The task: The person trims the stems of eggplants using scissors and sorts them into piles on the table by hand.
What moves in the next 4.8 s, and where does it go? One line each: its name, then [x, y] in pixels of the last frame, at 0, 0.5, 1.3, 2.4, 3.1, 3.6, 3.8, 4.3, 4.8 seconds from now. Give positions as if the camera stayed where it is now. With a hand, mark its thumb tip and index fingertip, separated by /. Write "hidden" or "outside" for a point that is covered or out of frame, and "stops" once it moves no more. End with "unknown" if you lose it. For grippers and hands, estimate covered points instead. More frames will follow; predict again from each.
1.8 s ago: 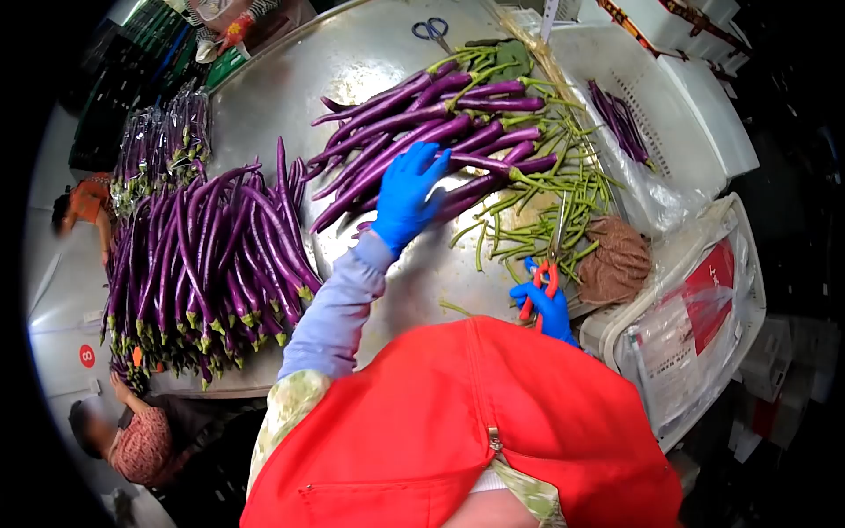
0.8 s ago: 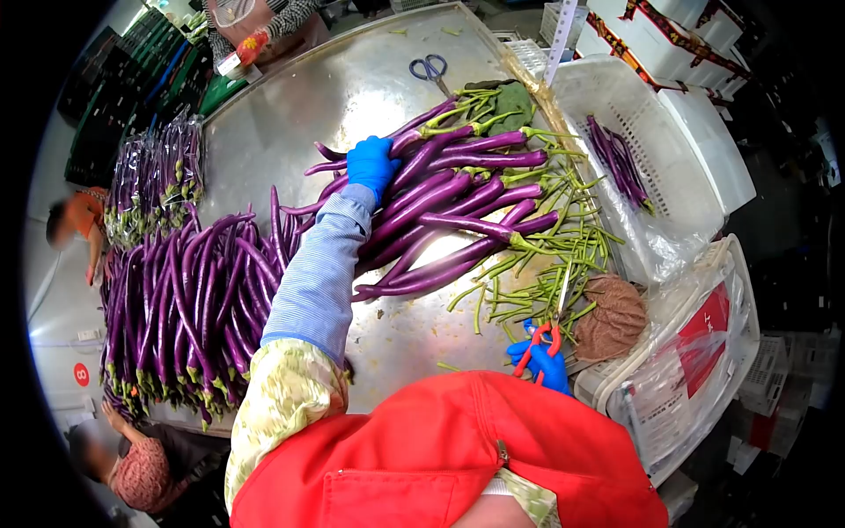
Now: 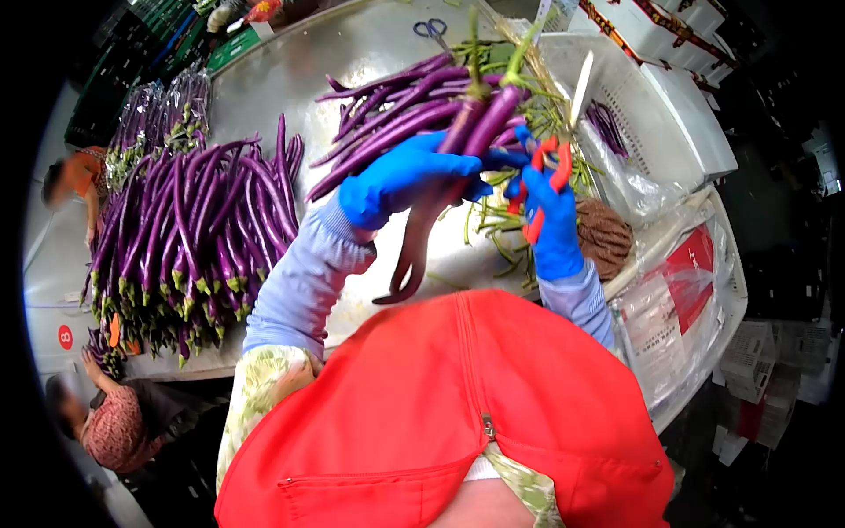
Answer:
red-handled scissors: [560, 156] [538, 167] [502, 215] [475, 202] [441, 207] [451, 225] [467, 218] [562, 261] [561, 248]
long purple eggplant: [442, 165] [457, 234] [413, 185] [278, 336] hidden hidden hidden hidden hidden
long curved purple eggplant: [458, 174] [475, 237] [463, 242] [463, 242] [463, 242] [463, 242] [463, 242] [463, 246] [455, 204]
left hand: [481, 160]/[496, 149] [463, 176]/[501, 190] [425, 166]/[436, 163] [334, 296]/[289, 265] [308, 369]/[288, 363] [401, 325]/[391, 311] [401, 334]/[394, 321] [430, 271]/[430, 239] [461, 197]/[469, 186]
right hand: [528, 170]/[527, 141] [514, 184]/[519, 155] [488, 246]/[494, 213] [471, 238]/[467, 231] [446, 241]/[445, 235] [452, 254]/[448, 245] [462, 261]/[458, 235] [533, 276]/[541, 254] [535, 260]/[538, 244]

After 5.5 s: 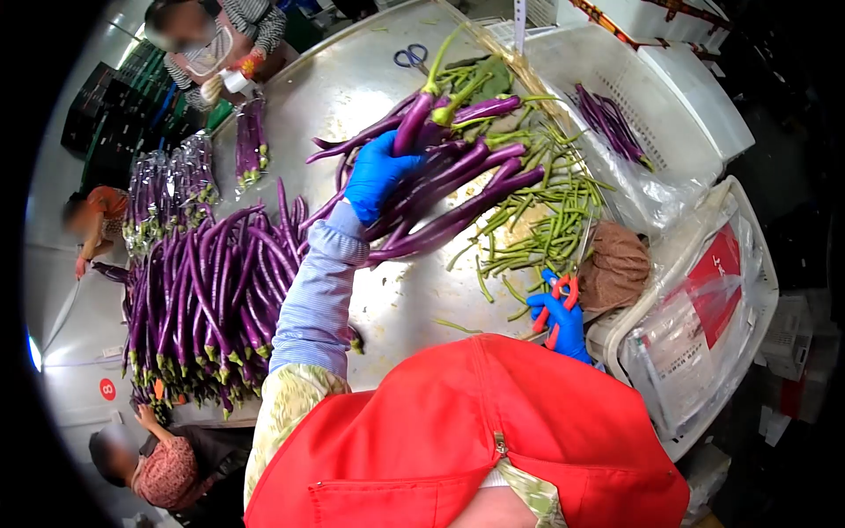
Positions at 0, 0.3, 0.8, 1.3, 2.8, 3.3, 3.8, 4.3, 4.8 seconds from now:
red-handled scissors: [569, 281] [568, 280] [565, 282] [566, 277] [539, 308] [532, 313] [539, 312] [524, 321] [523, 304]
bunch of long purple eggplants: [393, 165] [323, 125] [314, 160] [387, 155] [405, 303] [400, 299] [399, 303] [397, 320] [204, 314]
left hand: [428, 158]/[425, 137] [343, 84]/[344, 76] [324, 106]/[332, 113] [397, 141]/[391, 136] [429, 312]/[437, 284] [426, 305]/[421, 277] [425, 312]/[426, 277] [426, 335]/[431, 307] [223, 272]/[220, 224]
right hand: [547, 297]/[549, 278] [541, 300]/[547, 277] [540, 303]/[543, 279] [543, 294]/[544, 279] [532, 334]/[532, 311] [530, 349]/[526, 317] [539, 344]/[530, 324] [529, 350]/[518, 326] [518, 331]/[512, 309]

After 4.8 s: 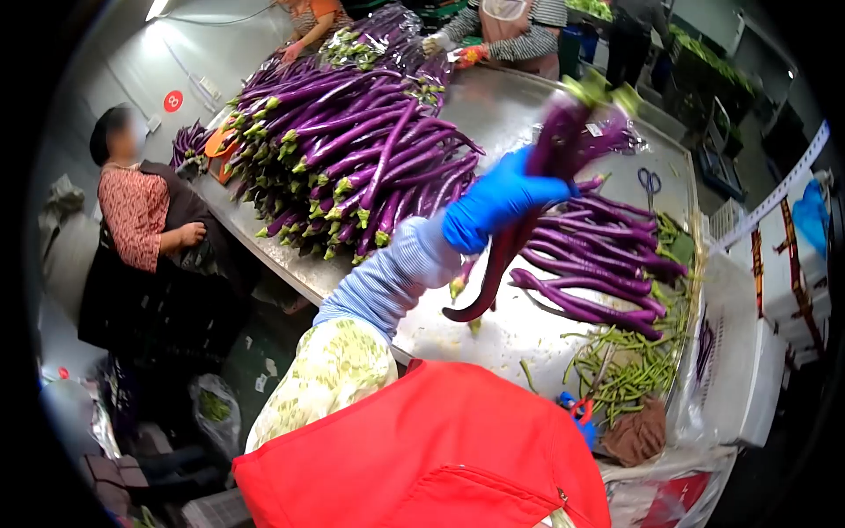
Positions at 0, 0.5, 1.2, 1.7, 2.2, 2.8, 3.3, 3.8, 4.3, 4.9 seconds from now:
red-handled scissors: [585, 403] [582, 389] [584, 393] [586, 391] [587, 390] stops
bunch of long purple eggplants: [531, 191] [339, 120] [355, 116] [376, 122] [376, 122] hidden hidden hidden hidden hidden
pair of long purple eggplants: hidden [498, 244] [498, 244] [498, 244] [499, 244] [489, 249] [488, 257] [428, 138] [382, 128] [402, 127]
left hand: [568, 191]/[580, 163] [327, 106]/[334, 108] [339, 106]/[360, 107] [448, 124]/[453, 124] [509, 247]/[496, 207] [495, 261]/[478, 217] [493, 281]/[488, 229] [427, 158]/[436, 95] [403, 149]/[398, 111] [421, 153]/[414, 109]
right hand: [566, 416]/[572, 400] [562, 401]/[568, 387] [565, 407]/[569, 393] [566, 408]/[571, 391] [568, 403]/[570, 389] [563, 389]/[569, 378] [564, 396]/[567, 385] [563, 396]/[562, 390] [567, 397]/[564, 388] [570, 398]/[564, 389]

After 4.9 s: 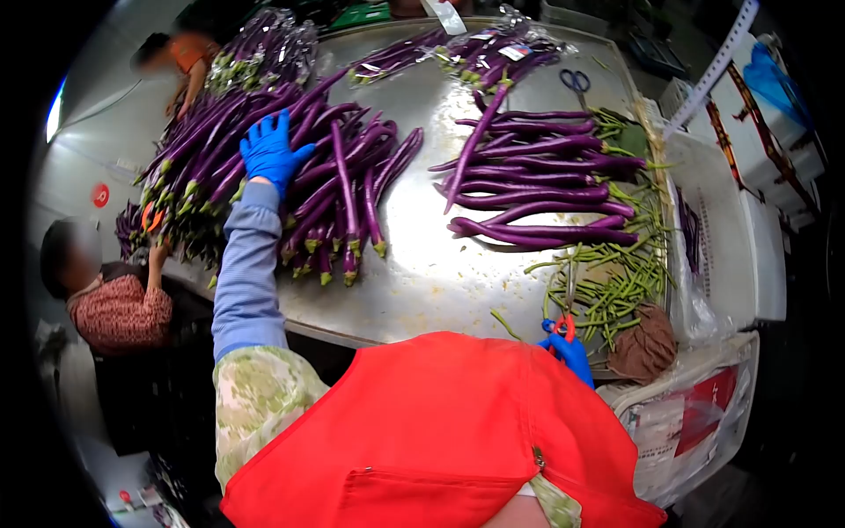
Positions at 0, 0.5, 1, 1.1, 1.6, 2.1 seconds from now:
red-handled scissors: [568, 317] [565, 315] [575, 314] [579, 315] [589, 318] [593, 320]
pair of long purple eggplants: [280, 132] [306, 128] stops
slender purple eggplant: [473, 143] [473, 143] [488, 110] [520, 114] [573, 231] [572, 221]
handful of long purple eggplants: [544, 234] [544, 234] [544, 234] [544, 234] [562, 241] [564, 233]
left hand: [309, 148]/[286, 109] [411, 111]/[405, 81] [497, 117]/[493, 101] [515, 130]/[520, 109] [585, 248]/[591, 225] [595, 241]/[589, 240]
right hand: [554, 337]/[547, 327] [553, 336]/[545, 327] [561, 333]/[552, 323] [563, 331]/[555, 322] [573, 331]/[563, 319] [578, 331]/[566, 318]

